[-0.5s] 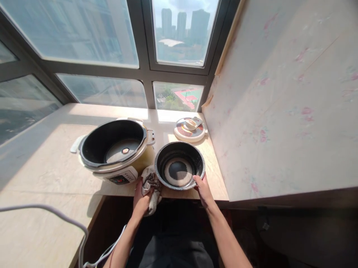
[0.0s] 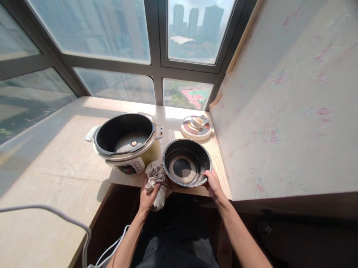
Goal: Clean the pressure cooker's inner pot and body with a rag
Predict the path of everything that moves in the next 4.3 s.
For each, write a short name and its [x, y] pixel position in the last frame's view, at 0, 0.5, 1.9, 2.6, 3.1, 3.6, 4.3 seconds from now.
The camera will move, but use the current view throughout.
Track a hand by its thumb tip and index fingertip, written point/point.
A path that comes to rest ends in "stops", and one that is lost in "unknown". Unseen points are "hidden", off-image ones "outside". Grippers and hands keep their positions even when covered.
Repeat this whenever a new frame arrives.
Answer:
stained off-white rag: [157, 182] [184, 193] hidden [170, 155] [166, 162] [169, 170] [170, 167]
copper-colored inner pot with black lining: [187, 164] [196, 170] [221, 164] [221, 171] [212, 169] [204, 166] [194, 160]
left hand: [158, 182]/[154, 176] [186, 207]/[179, 188] unknown
right hand: [202, 173]/[203, 167] [211, 193]/[212, 190] [225, 181]/[217, 177] [215, 188]/[207, 183] [210, 184]/[204, 177] [211, 185]/[207, 178] [206, 182]/[210, 183]

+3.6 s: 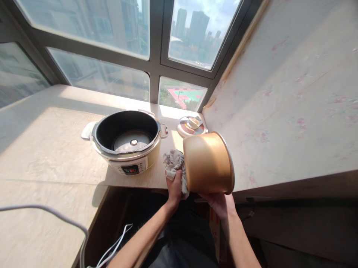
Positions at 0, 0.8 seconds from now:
copper-colored inner pot with black lining: [208, 163] [198, 158]

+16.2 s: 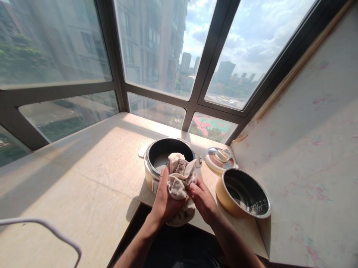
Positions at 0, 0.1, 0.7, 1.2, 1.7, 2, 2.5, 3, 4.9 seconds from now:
stained off-white rag: [181, 183] [178, 177] [172, 139] [177, 146] [182, 147] [183, 155] [174, 171] [172, 174] [156, 158]
left hand: [190, 190]/[175, 161] [187, 183]/[174, 162] [173, 142]/[170, 130] [172, 150]/[177, 139] [179, 152]/[181, 142] [183, 156]/[183, 149] [181, 169]/[187, 161] [166, 175]/[177, 179] [160, 170]/[163, 168]
right hand: [190, 183]/[183, 166] [189, 182]/[181, 164] [191, 152]/[192, 147] [188, 154]/[189, 154] [189, 154]/[189, 154] [189, 154]/[188, 154] [190, 154]/[189, 153] [189, 153]/[188, 153] [186, 149]/[186, 154]

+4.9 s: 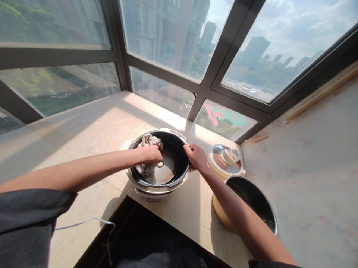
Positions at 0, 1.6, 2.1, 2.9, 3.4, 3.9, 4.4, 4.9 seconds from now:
stained off-white rag: [149, 151] hidden [172, 170] [157, 159] [155, 156] [153, 163] [164, 163] [147, 161]

